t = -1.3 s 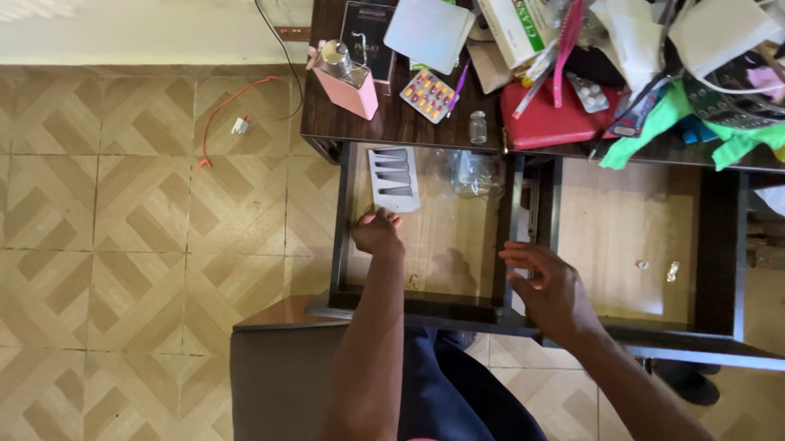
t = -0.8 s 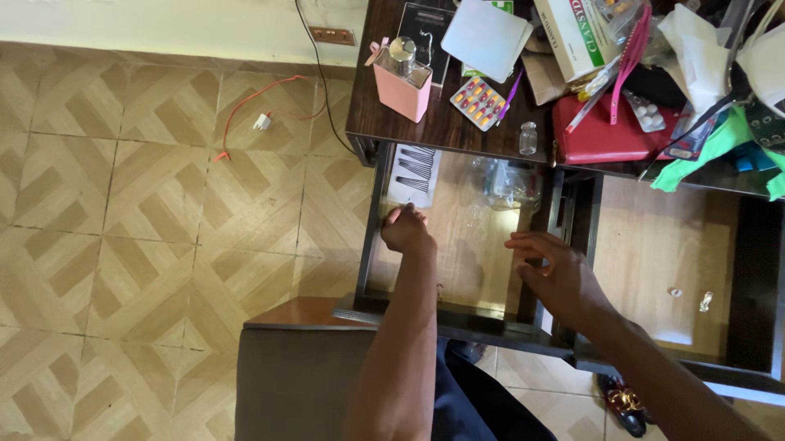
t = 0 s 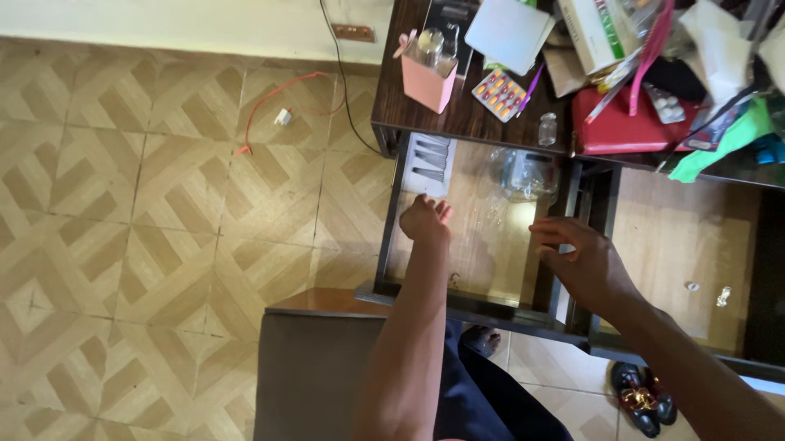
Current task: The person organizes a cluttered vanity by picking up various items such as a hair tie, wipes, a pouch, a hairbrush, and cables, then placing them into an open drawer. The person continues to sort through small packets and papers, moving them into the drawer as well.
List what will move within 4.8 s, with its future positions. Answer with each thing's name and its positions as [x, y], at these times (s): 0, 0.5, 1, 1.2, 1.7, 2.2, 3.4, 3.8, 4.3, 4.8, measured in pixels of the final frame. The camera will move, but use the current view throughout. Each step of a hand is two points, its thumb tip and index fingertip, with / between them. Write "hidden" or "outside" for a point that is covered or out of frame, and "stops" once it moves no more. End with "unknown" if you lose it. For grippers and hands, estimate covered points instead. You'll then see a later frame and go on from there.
thin clear-wrapped stick with orange tip: [608, 96] [608, 96] [608, 96] [608, 96] [603, 96] [569, 157] [507, 225] [521, 222] [528, 221] hidden
left hand: [422, 196]/[426, 197] [592, 188]/[577, 148] [676, 114]/[677, 81] [651, 102]/[642, 89] [611, 107]/[599, 108] [589, 199]/[579, 198] [513, 257]/[505, 261] [520, 256]/[518, 258] [538, 250]/[531, 253] [621, 248]/[618, 232]
right hand: [542, 253]/[536, 227] [690, 235]/[697, 193] outside outside outside outside [613, 286]/[603, 256] [608, 297]/[600, 266] [628, 306]/[623, 273] [776, 290]/[783, 244]

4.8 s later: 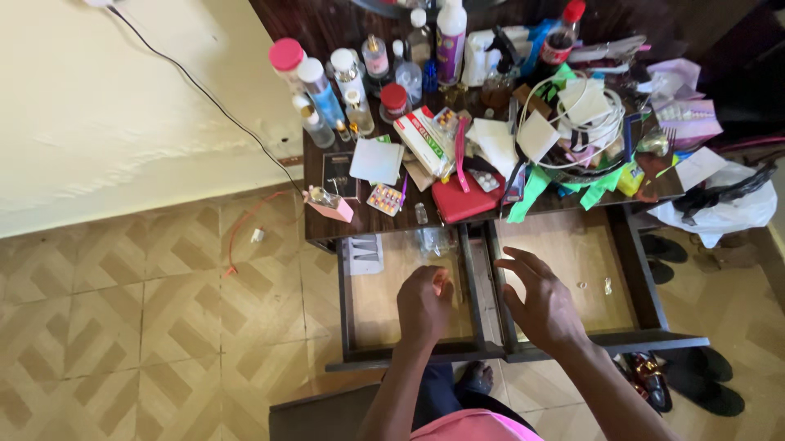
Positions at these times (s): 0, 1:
left hand: [447, 282]/[444, 274] [384, 171]/[383, 167]
right hand: [504, 288]/[499, 263] [478, 223]/[476, 206]

